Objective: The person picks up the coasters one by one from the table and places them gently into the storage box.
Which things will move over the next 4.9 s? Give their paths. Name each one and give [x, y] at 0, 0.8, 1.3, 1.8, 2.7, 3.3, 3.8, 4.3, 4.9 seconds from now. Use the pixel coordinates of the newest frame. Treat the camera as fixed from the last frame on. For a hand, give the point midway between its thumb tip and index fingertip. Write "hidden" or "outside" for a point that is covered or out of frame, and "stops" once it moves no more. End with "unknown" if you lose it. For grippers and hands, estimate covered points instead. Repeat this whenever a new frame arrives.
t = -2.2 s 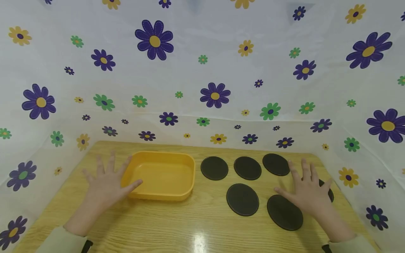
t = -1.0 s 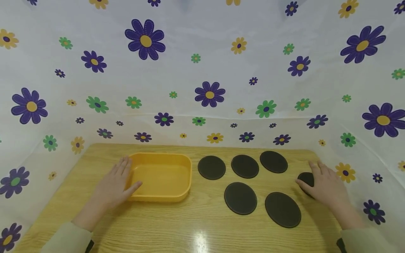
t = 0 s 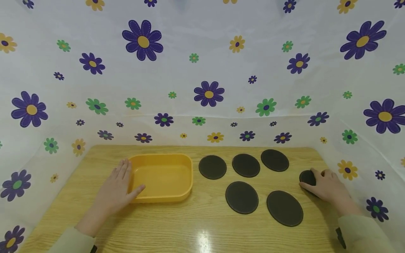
round black coaster: [311, 183] [310, 182] [301, 175] [289, 169] [247, 160] [217, 162] [192, 163] [173, 170] [170, 179]
right hand: [305, 173] [305, 174] [296, 168] [283, 165] [242, 157] [212, 159] [188, 162] [168, 169] [163, 177]

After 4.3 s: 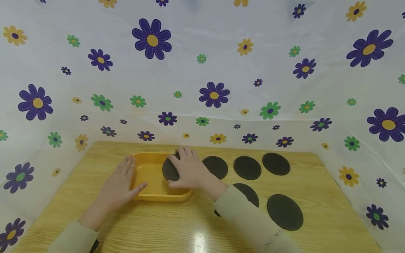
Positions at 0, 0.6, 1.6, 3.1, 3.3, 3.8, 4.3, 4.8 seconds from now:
round black coaster: [176, 169] [172, 178] stops
right hand: [171, 168] [165, 176] [171, 167] [205, 163] [205, 164] [205, 165] [205, 165] [204, 159]

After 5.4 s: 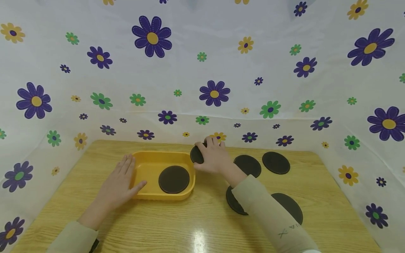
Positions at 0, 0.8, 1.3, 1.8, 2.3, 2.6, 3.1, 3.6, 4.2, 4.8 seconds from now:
round black coaster: [202, 155] [180, 162] [173, 173] [172, 176] stops
right hand: [196, 153] [175, 162] [166, 171] [164, 174] [165, 174] [166, 172] [178, 163] [197, 158] [218, 156] [232, 160]

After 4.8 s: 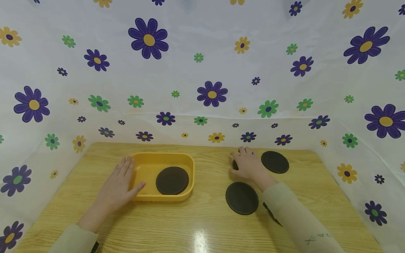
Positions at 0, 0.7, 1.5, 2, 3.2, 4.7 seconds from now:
round black coaster: [246, 166] [246, 165] [245, 165] [240, 162] [203, 156] [172, 176]
right hand: [231, 160] [234, 162] [235, 162] [232, 159] [196, 156] [165, 175]

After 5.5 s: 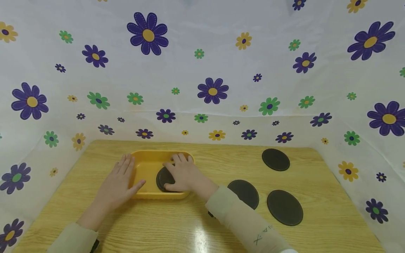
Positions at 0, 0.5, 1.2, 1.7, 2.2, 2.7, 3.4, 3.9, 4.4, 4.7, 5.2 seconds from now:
round black coaster: [276, 160] [276, 160] [276, 160] [276, 160] [276, 160] [274, 159] [274, 159] [274, 159] [260, 156] [248, 153] [223, 156]
right hand: [166, 173] [175, 163] [210, 149] [236, 148] [255, 151] [264, 153] [267, 154] [267, 155] [254, 152] [242, 151] [217, 155]

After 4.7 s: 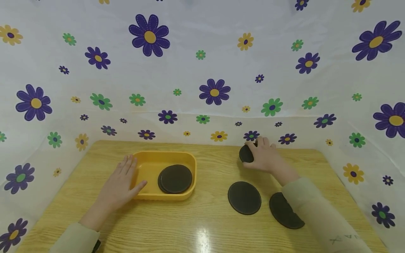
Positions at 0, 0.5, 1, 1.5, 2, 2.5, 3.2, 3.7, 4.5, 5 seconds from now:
round black coaster: [251, 155] [225, 157] [197, 162] [179, 169] [173, 174] [173, 179] stops
right hand: [244, 152] [219, 156] [192, 162] [173, 169] [166, 174] [167, 176] [174, 174] [191, 177] [222, 183] [230, 193]

